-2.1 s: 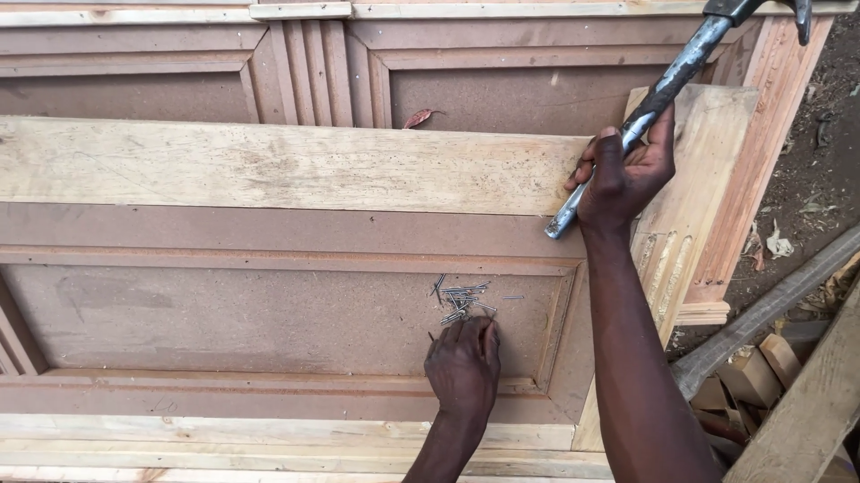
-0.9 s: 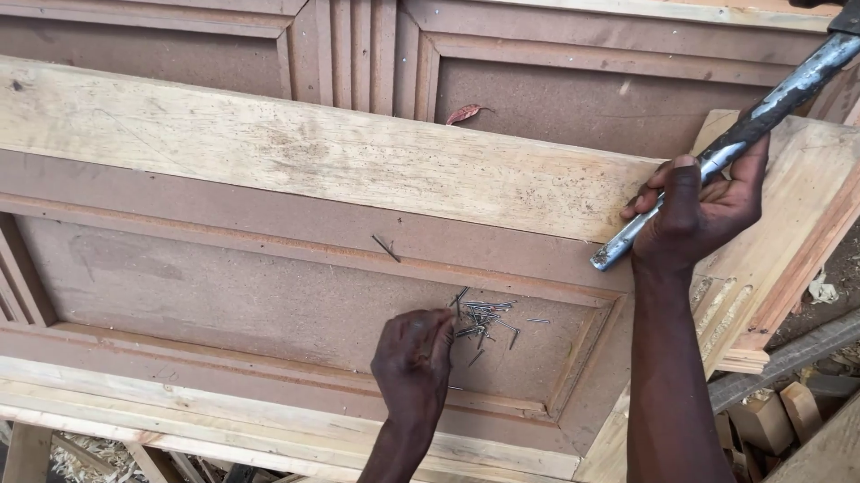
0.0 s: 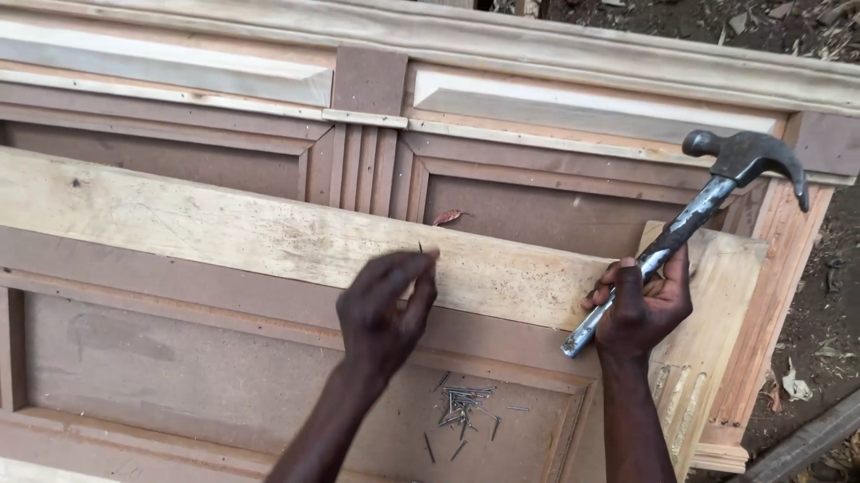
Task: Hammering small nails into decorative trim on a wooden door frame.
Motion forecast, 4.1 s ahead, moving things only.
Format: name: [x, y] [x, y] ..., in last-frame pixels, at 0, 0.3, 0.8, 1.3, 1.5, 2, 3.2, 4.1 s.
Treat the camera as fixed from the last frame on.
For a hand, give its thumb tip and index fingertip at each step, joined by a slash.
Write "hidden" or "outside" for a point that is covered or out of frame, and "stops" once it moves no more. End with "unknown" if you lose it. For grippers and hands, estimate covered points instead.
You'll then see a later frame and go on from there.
steel claw hammer: [679, 231] [674, 224] [625, 204] [544, 154] [536, 157] [536, 143] [601, 158] [596, 124]
small steel nail: [421, 250] hidden hidden hidden hidden hidden [451, 101] [451, 101]
left hand: [428, 268]/[437, 258] [440, 93]/[453, 85] [453, 92]/[452, 88] [463, 103]/[458, 100] [454, 100]/[453, 100] [461, 102]/[452, 103] [431, 102]/[445, 61] [414, 95]/[415, 97]
right hand: [627, 262]/[672, 223] [622, 254]/[666, 218] [598, 247]/[622, 205] [553, 210]/[568, 145] [546, 207]/[557, 146] [553, 188]/[555, 135] [573, 196]/[595, 135] [624, 136]/[615, 150]

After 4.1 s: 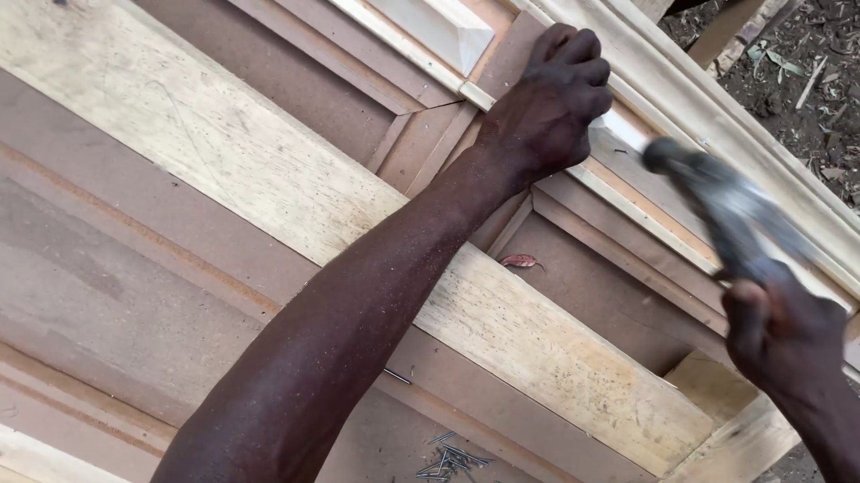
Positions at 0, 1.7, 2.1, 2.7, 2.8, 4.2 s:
steel claw hammer: [736, 248] [681, 253] [688, 255] [743, 307] [775, 350] outside
left hand: [579, 118]/[582, 122] [585, 123]/[587, 122] [587, 124]/[589, 119] [592, 113]/[593, 117] [591, 111]/[595, 115] [137, 26]/[184, 30]
right hand: [762, 278]/[742, 285] [690, 291]/[691, 299] [690, 286]/[691, 289] [741, 343]/[712, 355] [761, 388]/[713, 388] [510, 468]/[491, 473]

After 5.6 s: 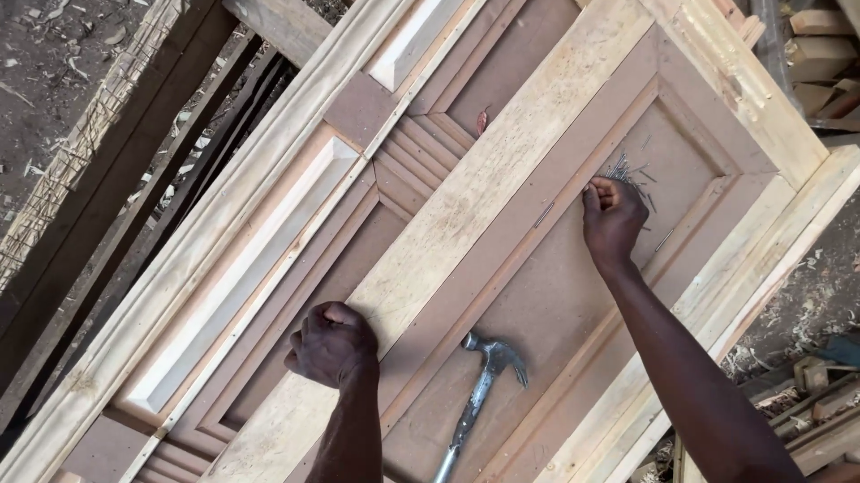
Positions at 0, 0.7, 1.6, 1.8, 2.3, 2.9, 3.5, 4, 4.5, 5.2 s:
right hand: [589, 185]/[592, 177] [522, 245]/[541, 218] [450, 228]/[452, 213] [368, 190]/[357, 169] [308, 184]/[298, 149] [291, 203]/[281, 172] [230, 298]/[211, 275] [220, 298]/[205, 280] stops

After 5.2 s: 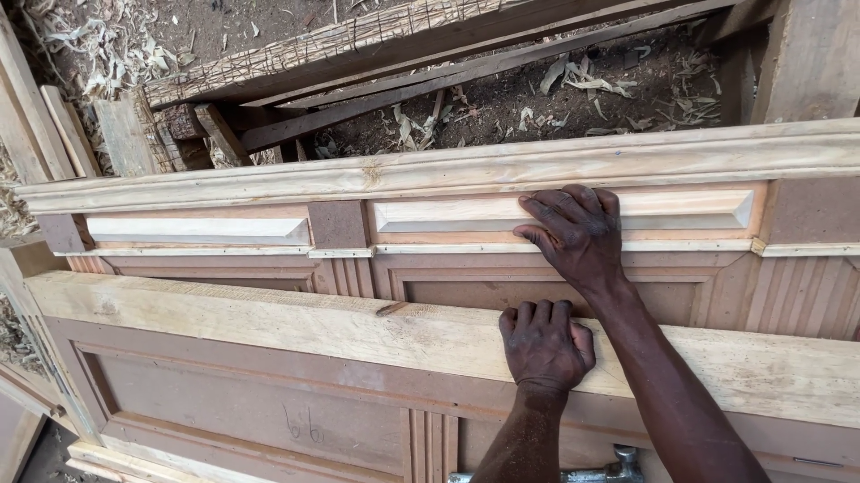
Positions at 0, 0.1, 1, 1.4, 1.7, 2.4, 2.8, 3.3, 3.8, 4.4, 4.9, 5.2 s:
small steel nail: [814, 462] [814, 462] [814, 462] [814, 462] [814, 462] [814, 462] [814, 462] [814, 462] [735, 468] [622, 478] [693, 375] hidden
left hand: [573, 326]/[566, 317] [573, 324]/[569, 313] [568, 320]/[575, 310] [564, 318]/[574, 307] [567, 318]/[567, 311] [562, 321]/[565, 304] [566, 319]/[567, 303] [565, 318]/[564, 311] [573, 324]/[574, 323] outside [684, 373]/[694, 351] outside/[708, 482]
right hand: [515, 224]/[522, 202] [516, 226]/[522, 201] [519, 222]/[529, 196] [520, 225]/[533, 201] [609, 257]/[622, 242] outside outside [813, 476]/[826, 470] [806, 465]/[805, 456] outside/[614, 474] [555, 471]/outside outside

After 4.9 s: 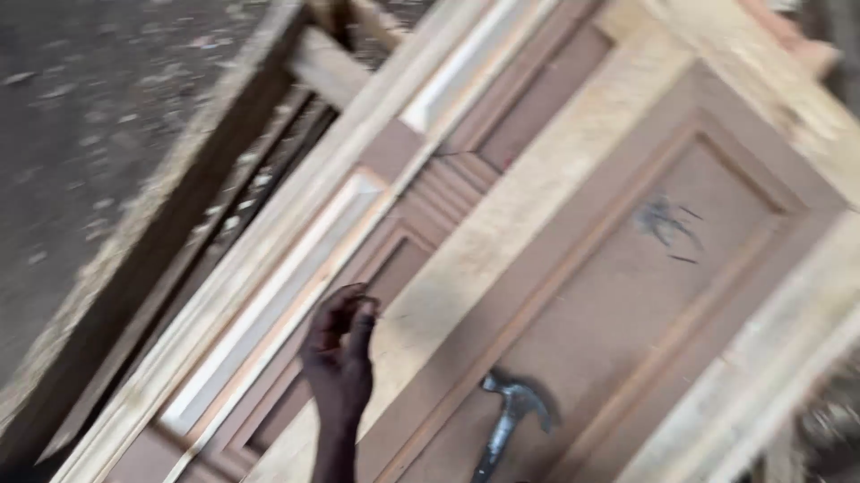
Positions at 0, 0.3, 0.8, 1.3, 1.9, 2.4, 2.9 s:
left hand: [368, 307]/[360, 289] [509, 357]/[514, 345] [565, 395]/[573, 383] [566, 374]/[567, 368] [569, 375]/[575, 366] stops
right hand: [495, 453]/[522, 478] [630, 332]/[634, 319] [696, 228]/[699, 217] [715, 224]/[722, 211] [722, 205]/[740, 186] [715, 247]/[719, 241] [710, 257]/[709, 246]

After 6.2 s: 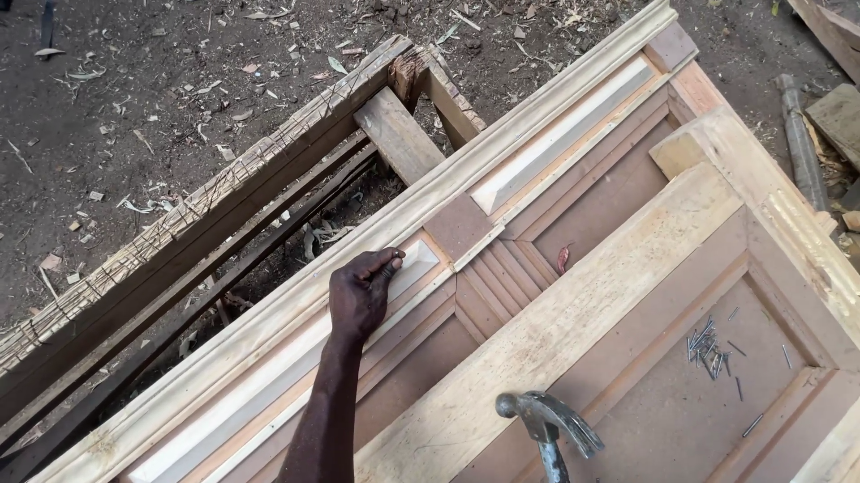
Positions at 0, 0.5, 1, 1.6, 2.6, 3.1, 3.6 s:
steel claw hammer: hidden hidden [536, 422] [485, 334] [479, 337] [454, 330] [484, 325]
small steel nail: [400, 256] [398, 257] [402, 268] [408, 273] stops
left hand: [400, 261]/[402, 255] [402, 260]/[404, 255] [401, 268]/[407, 264] [390, 275]/[410, 272] [387, 282]/[413, 271] [377, 267]/[390, 249] [391, 279]/[391, 260]

